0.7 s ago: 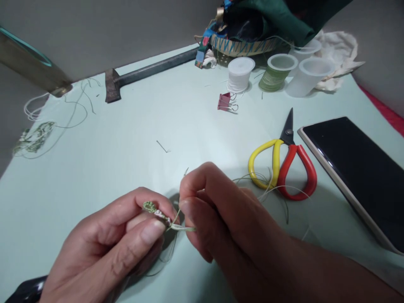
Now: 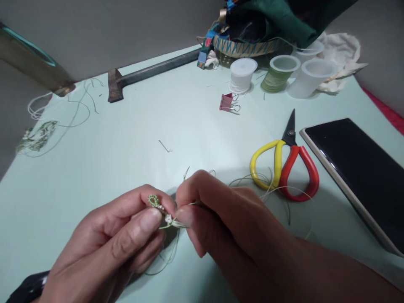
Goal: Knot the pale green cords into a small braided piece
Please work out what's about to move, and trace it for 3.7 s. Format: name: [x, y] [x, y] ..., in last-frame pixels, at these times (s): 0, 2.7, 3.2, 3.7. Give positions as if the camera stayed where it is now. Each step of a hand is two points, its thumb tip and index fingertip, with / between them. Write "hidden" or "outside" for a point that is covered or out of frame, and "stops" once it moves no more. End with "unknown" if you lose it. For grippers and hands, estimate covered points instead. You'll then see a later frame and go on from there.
left hand: [163, 209]/[173, 200] [158, 225]/[157, 225] [164, 201]/[167, 215] [164, 202]/[167, 227]

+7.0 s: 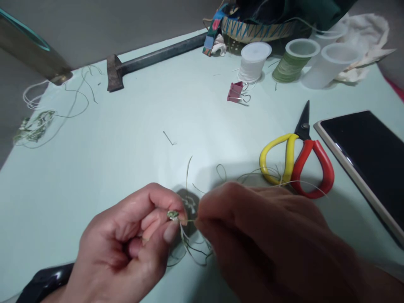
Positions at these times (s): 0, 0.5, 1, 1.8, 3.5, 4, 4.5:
pale green and white braided cord piece: [175, 218] [182, 221] [189, 210] [185, 212] [193, 200] [177, 214] [169, 206]
left hand: [188, 220]/[184, 220] [193, 223]/[184, 243] [180, 234]/[179, 216] [179, 230]/[174, 227] unknown
right hand: [181, 231]/[175, 248] [188, 208]/[184, 227] [177, 212]/[190, 222] [179, 224]/[191, 228] [181, 206]/[202, 228] [186, 215]/[194, 234] [185, 218]/[205, 237]

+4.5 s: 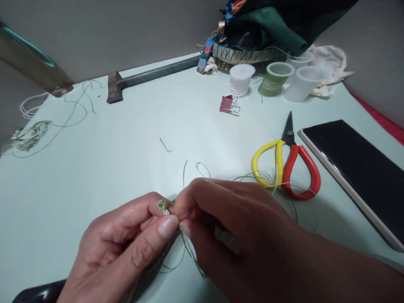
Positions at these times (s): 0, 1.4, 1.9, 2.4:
pale green and white braided cord piece: [165, 210] [158, 218] [159, 206] [181, 222]
right hand: [180, 221]/[201, 241] [180, 222]/[191, 238] [186, 217]/[199, 230] [180, 216]/[169, 223]

